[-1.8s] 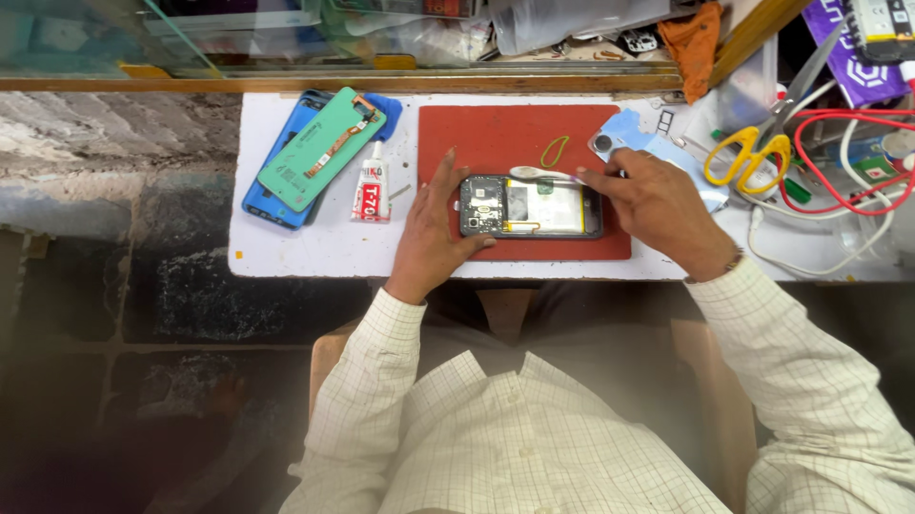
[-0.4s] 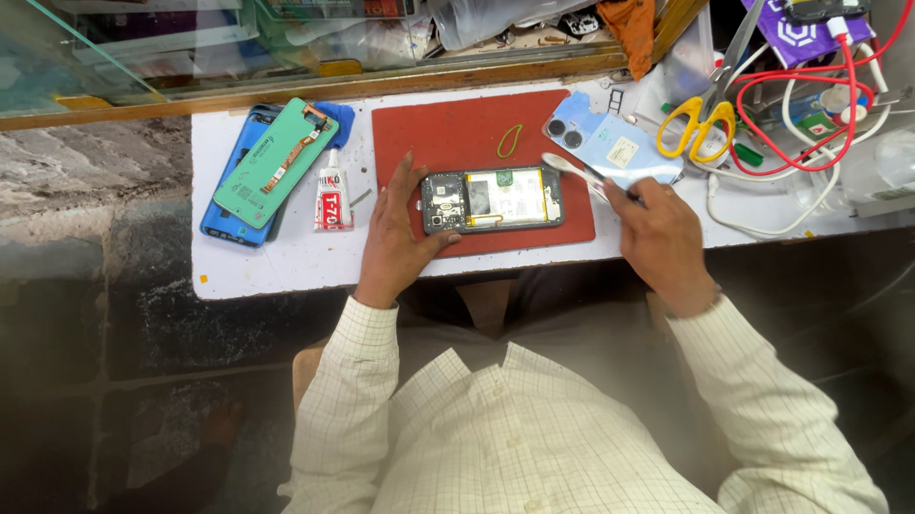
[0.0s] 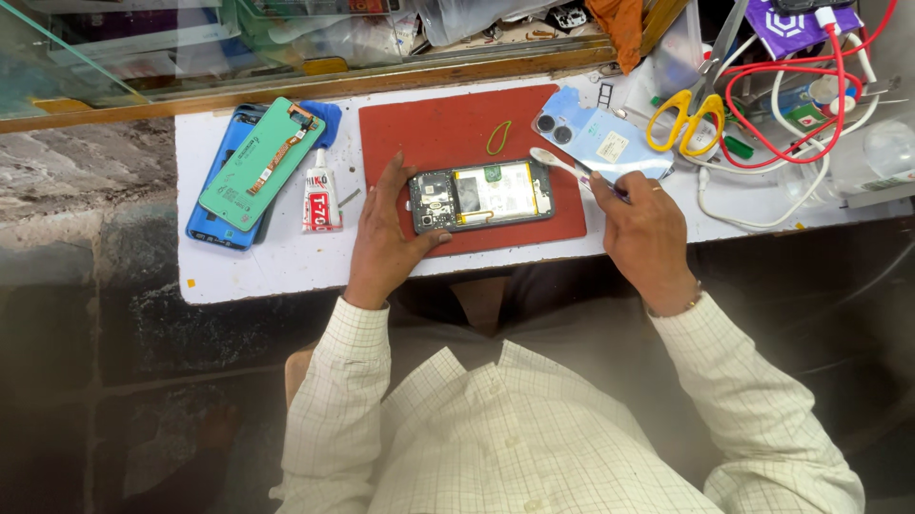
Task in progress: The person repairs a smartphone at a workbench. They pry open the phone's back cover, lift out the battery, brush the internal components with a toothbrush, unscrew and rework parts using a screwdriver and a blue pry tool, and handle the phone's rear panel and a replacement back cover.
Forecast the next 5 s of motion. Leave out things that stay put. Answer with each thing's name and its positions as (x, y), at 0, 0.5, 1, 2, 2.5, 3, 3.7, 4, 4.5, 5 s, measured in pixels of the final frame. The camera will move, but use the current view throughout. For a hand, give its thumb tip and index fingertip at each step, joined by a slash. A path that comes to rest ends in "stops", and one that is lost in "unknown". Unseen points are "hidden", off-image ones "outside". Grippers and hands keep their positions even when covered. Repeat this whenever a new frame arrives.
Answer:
white and purple toothbrush: (586, 177) (568, 244) (559, 241) (479, 244) (478, 242) (475, 250) (463, 240) (497, 244) (464, 250) (475, 249)
left hand: (449, 240)/(397, 154) (447, 239)/(397, 154) (436, 240)/(398, 155) (431, 241)/(396, 152) (430, 241)/(394, 152) (441, 241)/(396, 150) (432, 242)/(400, 154) stops
right hand: (615, 213)/(593, 184) (600, 271)/(577, 243) (595, 269)/(568, 240) (514, 260)/(482, 233) (514, 256)/(481, 231) (511, 273)/(482, 242) (500, 273)/(475, 235) (522, 280)/(500, 244) (502, 283)/(479, 247) (510, 273)/(481, 243)

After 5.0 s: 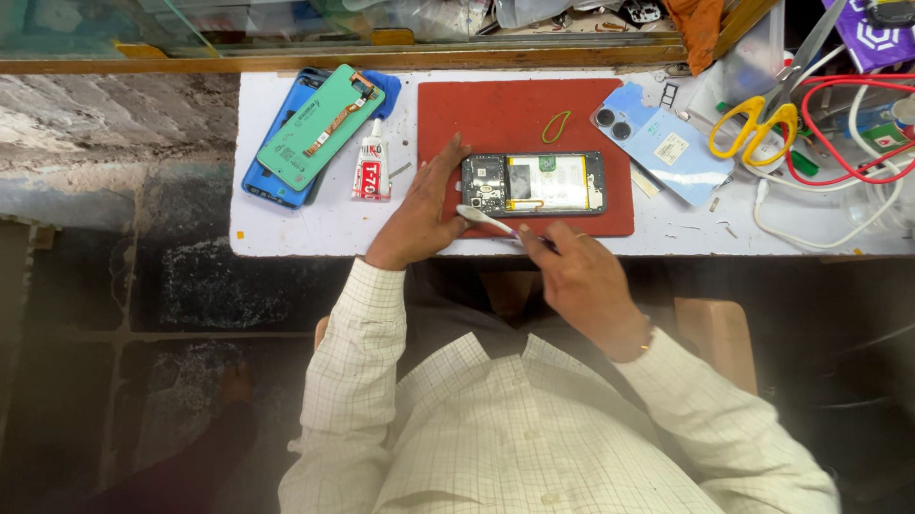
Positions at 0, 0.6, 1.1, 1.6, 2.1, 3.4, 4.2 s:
white and purple toothbrush: (518, 236) (513, 184) (519, 172) (632, 154) (666, 171) (626, 224) (525, 187)
right hand: (550, 263)/(525, 230) (543, 209)/(522, 179) (555, 194)/(530, 170) (668, 184)/(638, 157) (696, 190)/(667, 166) (664, 251)/(634, 219) (548, 211)/(525, 187)

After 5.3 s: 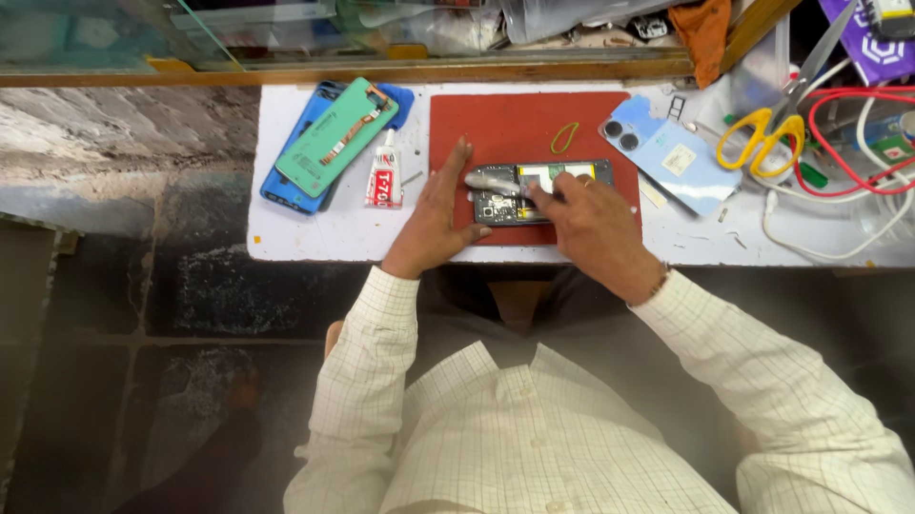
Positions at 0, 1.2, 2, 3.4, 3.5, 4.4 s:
white and purple toothbrush: (526, 190) (626, 169) (518, 238) (663, 123) stops
orange cloth: (702, 36) (702, 36) (702, 36) (694, 25) (616, 100) (310, 207)
left hand: (487, 233)/(459, 138) (465, 164)/(464, 161) (316, 266)/(343, 251) (504, 388)/(506, 354) (502, 344)/(486, 276) (309, 206)/(315, 208)
right hand: (562, 202)/(536, 179) (641, 196)/(638, 171) (561, 280)/(544, 258) (720, 51)/(724, 15) (653, 129)/(662, 90) (420, 92)/(416, 91)

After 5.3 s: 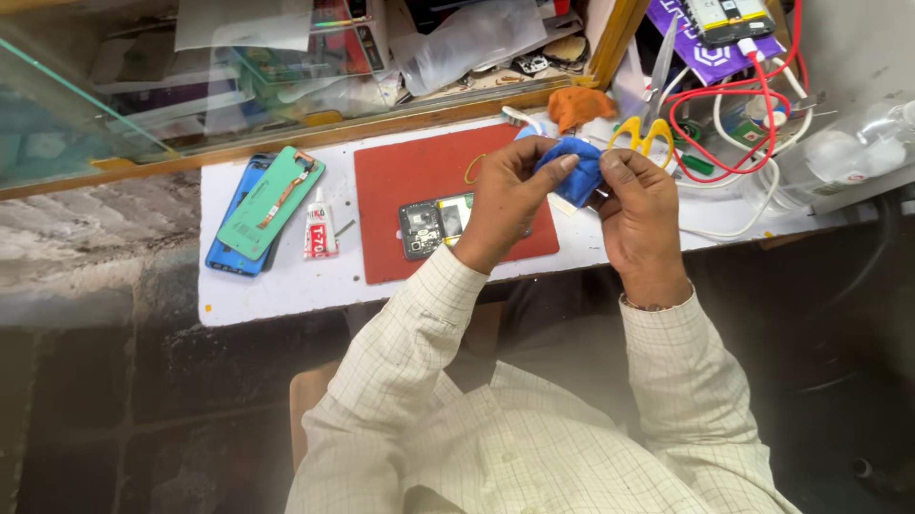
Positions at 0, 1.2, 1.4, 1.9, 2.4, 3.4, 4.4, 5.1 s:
white and purple toothbrush: (532, 124) (532, 124) (532, 124) (532, 124) (532, 124) (532, 124) (532, 124) (548, 141)
small blue cloth: (575, 168) outside outside outside outside (492, 257) (366, 312) (368, 299)
silver precision screwdriver: hidden hidden hidden hidden hidden hidden (647, 198) (615, 218)
yellow-handled scissors: (646, 126) (646, 126) (646, 126) (646, 126) (646, 126) (646, 126) (646, 126) (604, 170)
light blue phone back cover: (550, 140) (550, 140) (550, 140) (550, 140) (550, 140) (550, 140) (550, 140) (547, 164)
left hand: (572, 164)/(574, 155) (546, 316)/(556, 306) (527, 355)/(535, 353) (515, 366)/(522, 362) (519, 364)/(524, 354) (491, 282)/(483, 260) (366, 308)/(365, 299) (367, 296)/(365, 290)
right hand: (608, 160)/(599, 159) (913, 179)/outside outside outside (913, 146)/outside (499, 260)/(497, 256) (639, 200)/(652, 187) (638, 223)/(649, 206)

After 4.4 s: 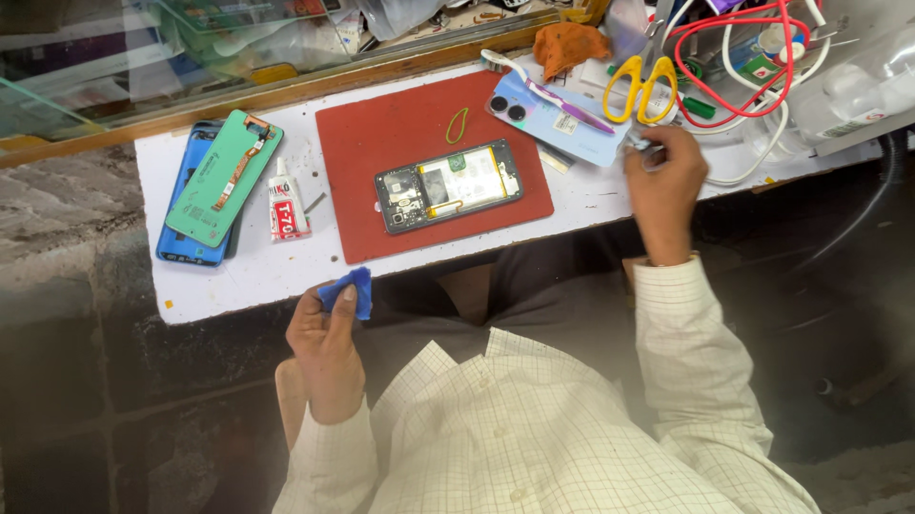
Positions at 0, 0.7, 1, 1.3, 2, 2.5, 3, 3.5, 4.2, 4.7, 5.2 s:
small blue cloth: (349, 294) (349, 279) (354, 274) (371, 251) (388, 226) (389, 227) (383, 225) (386, 225) (385, 224) (408, 219) (406, 217)
silver precision screwdriver: (642, 147) (616, 175) (588, 183) (599, 190) (458, 225) (455, 230) (462, 223) (456, 227) (460, 225) (479, 224) (477, 224)
yellow-handled scissors: (648, 71) (602, 120) stops
left hand: (349, 290)/(347, 280) (349, 276)/(346, 270) (354, 270)/(351, 263) (370, 245)/(370, 241) (387, 222)/(382, 226) (388, 222)/(383, 223) (380, 221)/(383, 226) (387, 220)/(387, 228) (384, 221)/(385, 228) (409, 212)/(400, 205) (409, 210)/(400, 204)
right hand: (633, 150)/(648, 135) (642, 179)/(654, 160) (579, 181)/(588, 158) (573, 187)/(572, 174) (433, 234)/(429, 210) (431, 235)/(426, 212) (435, 229)/(432, 207) (431, 234)/(427, 212) (436, 231)/(434, 211) (454, 230)/(451, 207) (451, 228)/(447, 207)

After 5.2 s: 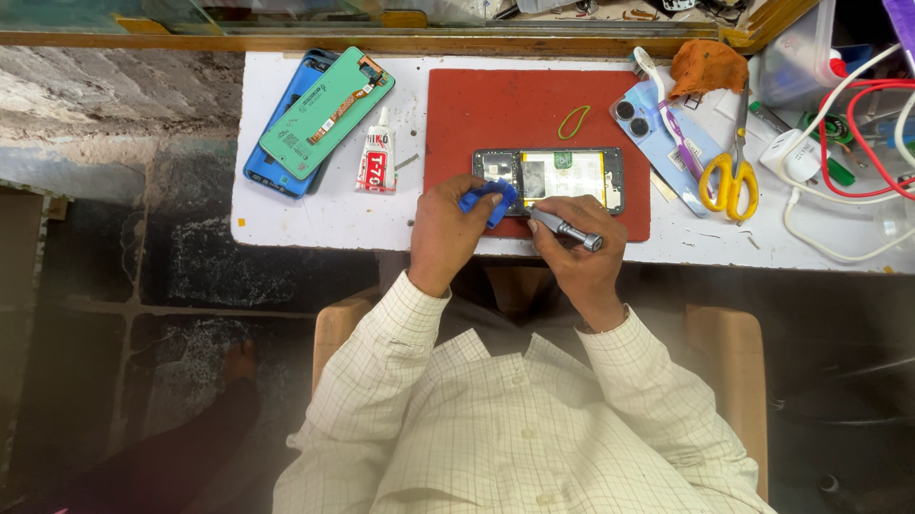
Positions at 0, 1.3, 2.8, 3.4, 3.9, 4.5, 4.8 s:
small blue cloth: (490, 200) (469, 200) (491, 203) (490, 202) (470, 197) stops
silver precision screwdriver: (565, 228) (540, 229) (563, 232) (562, 230) (591, 223) (540, 229) (540, 230)
left hand: (497, 195)/(486, 185) (473, 193)/(468, 188) (496, 194)/(490, 188) (496, 195)/(489, 187) (476, 192)/(478, 190) stops
right hand: (536, 225)/(540, 203) (515, 225)/(518, 203) (536, 228)/(541, 205) (535, 226)/(539, 205) (555, 219)/(561, 198) (512, 226)/(516, 204) (514, 226)/(516, 203)

